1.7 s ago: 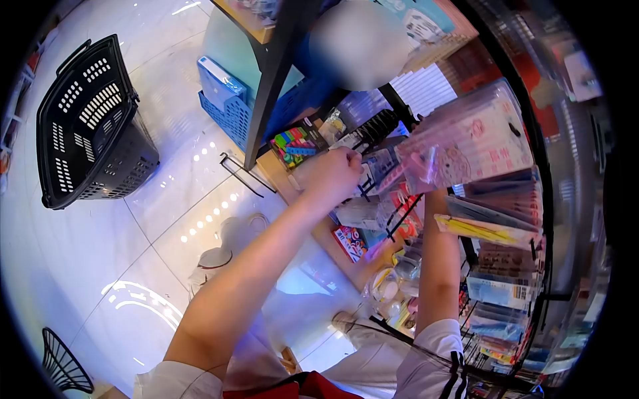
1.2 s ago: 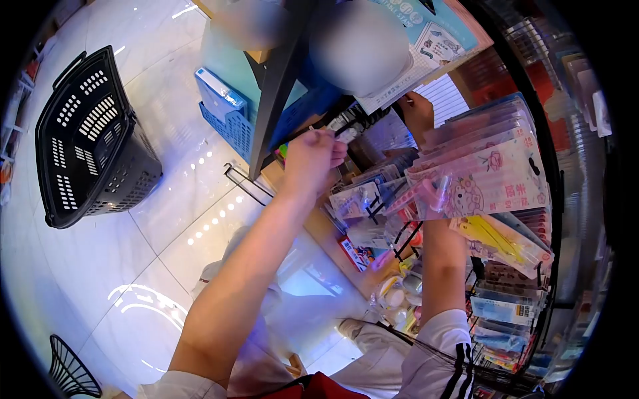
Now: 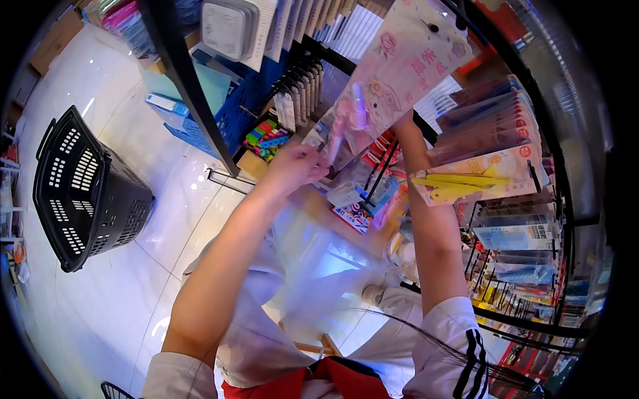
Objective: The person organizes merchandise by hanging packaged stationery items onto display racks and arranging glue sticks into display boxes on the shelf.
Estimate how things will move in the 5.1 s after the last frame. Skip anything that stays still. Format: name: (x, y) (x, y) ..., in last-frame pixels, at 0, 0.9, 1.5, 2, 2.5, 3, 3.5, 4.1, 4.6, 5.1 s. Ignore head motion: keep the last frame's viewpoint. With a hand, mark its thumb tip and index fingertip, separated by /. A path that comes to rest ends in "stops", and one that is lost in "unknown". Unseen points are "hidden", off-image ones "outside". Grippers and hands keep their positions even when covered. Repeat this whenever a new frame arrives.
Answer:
left hand: (317, 151)/(324, 153) (250, 82)/(269, 77) (259, 62)/(279, 63) (269, 58)/(290, 67) (233, 70)/(259, 72) (308, 235)/(300, 214) (432, 393)/(441, 375) (443, 352)/(447, 349) (484, 360)/(484, 358) (474, 317)/(477, 316)
right hand: (380, 98)/(378, 87) (279, 108)/(292, 101) (308, 89)/(323, 86) (304, 85)/(305, 75) (264, 149)/(281, 135) (376, 294)/(375, 282) (473, 398)/(461, 380) (459, 374)/(457, 363) (469, 372)/(463, 367) (478, 326)/(479, 323)

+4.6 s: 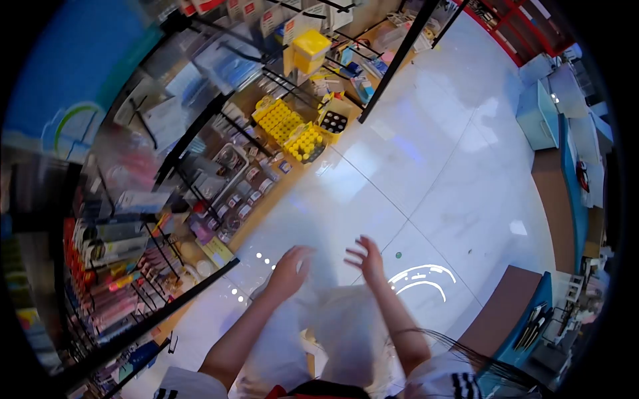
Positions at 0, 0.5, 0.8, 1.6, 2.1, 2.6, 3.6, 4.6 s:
left hand: (308, 261)/(311, 251) (302, 168)/(305, 160) (297, 174)/(299, 165) (298, 171)/(302, 163) (299, 171)/(303, 163) (301, 166)/(305, 157) (314, 156)/(313, 149) (311, 158)/(309, 149)
right hand: (370, 239)/(360, 236) (332, 151)/(326, 149) (314, 149)/(313, 145) (311, 148)/(309, 141) (314, 156)/(315, 152) (319, 135)/(319, 134) stops

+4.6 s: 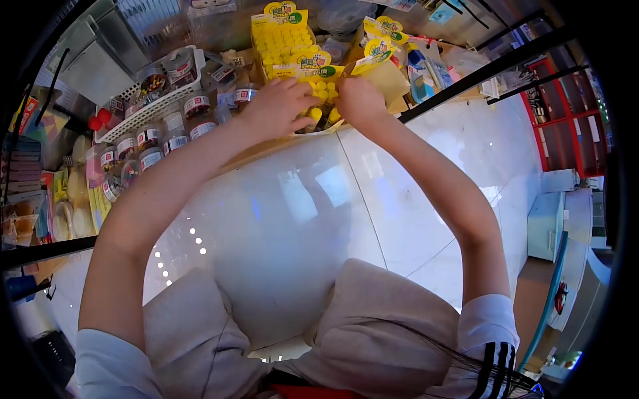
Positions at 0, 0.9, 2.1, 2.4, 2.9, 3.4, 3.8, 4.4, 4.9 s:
yellow display box of glue sticks: (318, 98) (318, 98) (317, 131) (271, 215) (232, 219) (224, 240) (210, 217) (212, 204) (218, 206)
left hand: (309, 123)/(315, 106) (298, 128)/(314, 111) (244, 237)/(248, 199) (233, 239)/(237, 227) (218, 234)/(219, 229) (219, 247)/(209, 240) (205, 232)/(224, 232) (212, 226)/(201, 217) (212, 240)/(197, 215)
right hand: (339, 101)/(342, 98) (326, 118)/(332, 110) (330, 161)/(338, 148) (288, 238)/(295, 224) (244, 244)/(249, 231) (240, 253)/(242, 249) (229, 217)/(229, 215) (216, 220)/(214, 210) (222, 221)/(221, 216)

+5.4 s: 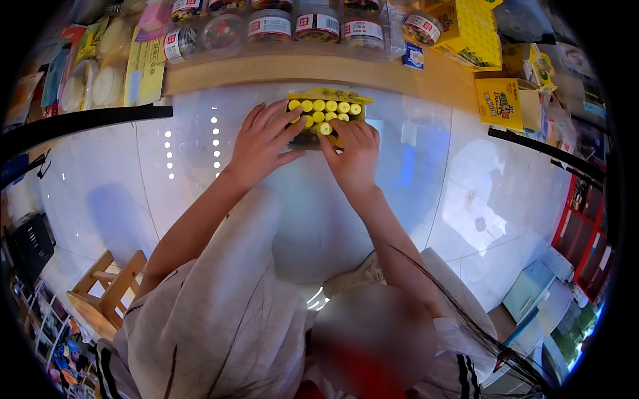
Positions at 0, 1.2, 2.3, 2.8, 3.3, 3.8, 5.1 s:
left hand: (295, 154)/(301, 123) (305, 153)/(305, 143) (290, 156)/(296, 123) (285, 148)/(297, 109) (286, 149)/(299, 110) (286, 150)/(298, 110) (302, 156)/(317, 118)
right hand: (325, 138)/(332, 125) (326, 148)/(326, 146) (313, 151)/(316, 135) (296, 139)/(296, 129) (292, 148)/(293, 141) (293, 145)/(293, 142) (350, 133)/(354, 133)

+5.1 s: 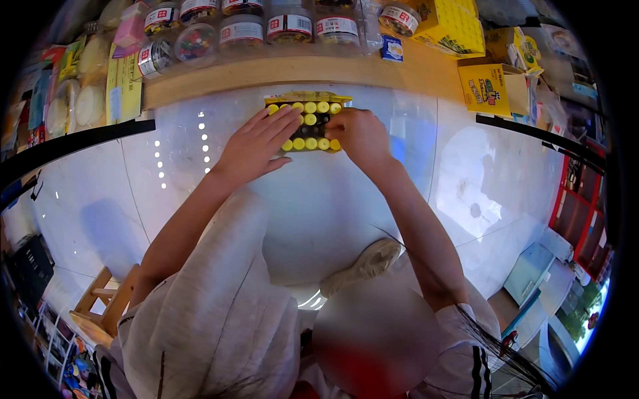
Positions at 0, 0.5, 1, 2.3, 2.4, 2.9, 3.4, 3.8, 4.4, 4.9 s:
left hand: (285, 160)/(297, 120) (282, 156)/(295, 125) (281, 158)/(294, 125) (268, 158)/(279, 135) (264, 160)/(275, 134) (249, 146)/(257, 116) (251, 148)/(265, 118) (252, 147)/(266, 122) (255, 147)/(269, 121) (284, 147)/(301, 119)
right hand: (331, 133)/(335, 132) (306, 127)/(311, 119) (321, 135)/(323, 132) (306, 133)/(312, 128) (308, 134)/(315, 131) (270, 127)/(273, 118) (289, 127)/(295, 123) (300, 133)/(297, 129) (297, 136)/(298, 136) (333, 115)/(334, 103)

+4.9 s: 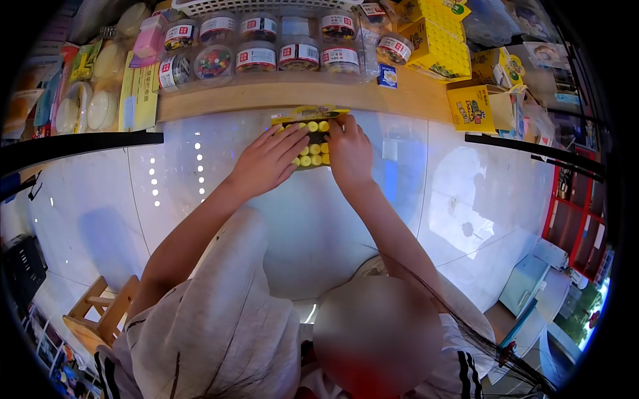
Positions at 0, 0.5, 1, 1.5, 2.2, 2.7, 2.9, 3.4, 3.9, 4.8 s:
yellow-capped glue stick: (334, 126) (334, 133) (291, 149) (289, 155) (289, 149) hidden hidden hidden hidden hidden
yellow-capped glue stick: (323, 126) (323, 126) (323, 126) (323, 126) (315, 131) (273, 149) hidden hidden hidden hidden
yellow-capped glue stick: (313, 126) (313, 126) (313, 126) (313, 126) (313, 126) (313, 126) (313, 126) (313, 126) (337, 131) hidden
left hand: (289, 165)/(306, 140) (289, 165)/(303, 142) (255, 165)/(267, 148) (256, 161)/(271, 145) (266, 157)/(278, 133) (246, 155)/(255, 129) (245, 153)/(254, 129) (292, 177)/(305, 148) (292, 175)/(304, 148) (273, 168)/(286, 145)
right hand: (334, 137)/(335, 126) (352, 124)/(361, 129) (286, 155)/(296, 150) (289, 162)/(302, 156) (322, 130)/(329, 124) (275, 155)/(279, 150) (279, 157)/(283, 153) (313, 135)/(314, 123) (339, 136)/(341, 131) (298, 132)/(300, 123)

